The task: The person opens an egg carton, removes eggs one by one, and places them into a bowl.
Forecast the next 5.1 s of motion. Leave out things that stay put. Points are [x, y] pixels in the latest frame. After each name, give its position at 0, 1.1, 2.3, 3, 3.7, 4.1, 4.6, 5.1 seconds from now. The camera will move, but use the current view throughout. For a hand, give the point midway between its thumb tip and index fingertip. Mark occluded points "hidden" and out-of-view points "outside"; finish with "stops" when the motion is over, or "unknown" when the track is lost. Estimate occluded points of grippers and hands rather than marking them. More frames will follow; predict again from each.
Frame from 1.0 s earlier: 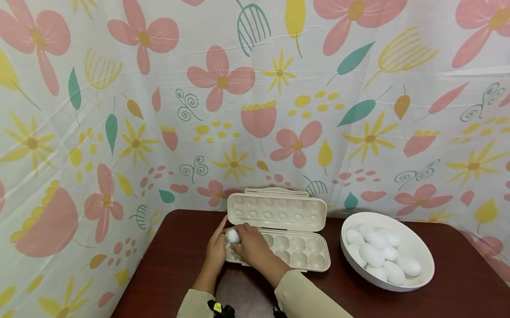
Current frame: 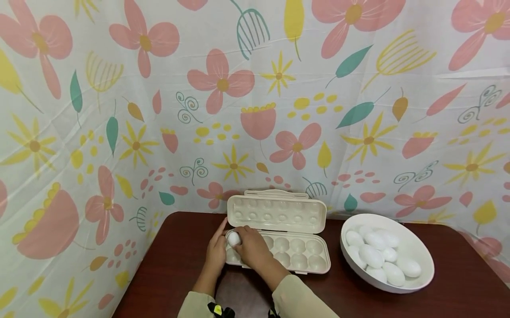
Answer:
white egg: [233, 238] [236, 236] [248, 233] [261, 231] [284, 229] [295, 229] [312, 230] [334, 233]
right hand: [242, 239] [244, 237] [255, 234] [269, 232] [291, 230] [302, 229] [319, 229] [342, 231]

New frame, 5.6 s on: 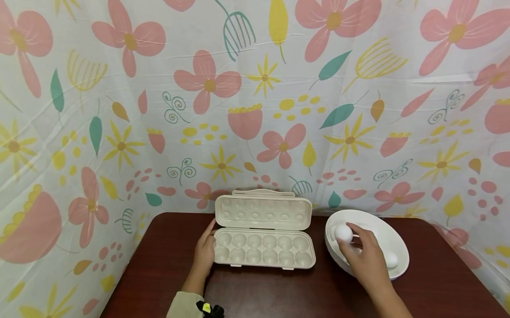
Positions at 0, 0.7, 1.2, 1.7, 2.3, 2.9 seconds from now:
white egg: [343, 233] [368, 243] [372, 247] stops
right hand: [351, 232] [374, 242] [381, 250] [379, 250] stops

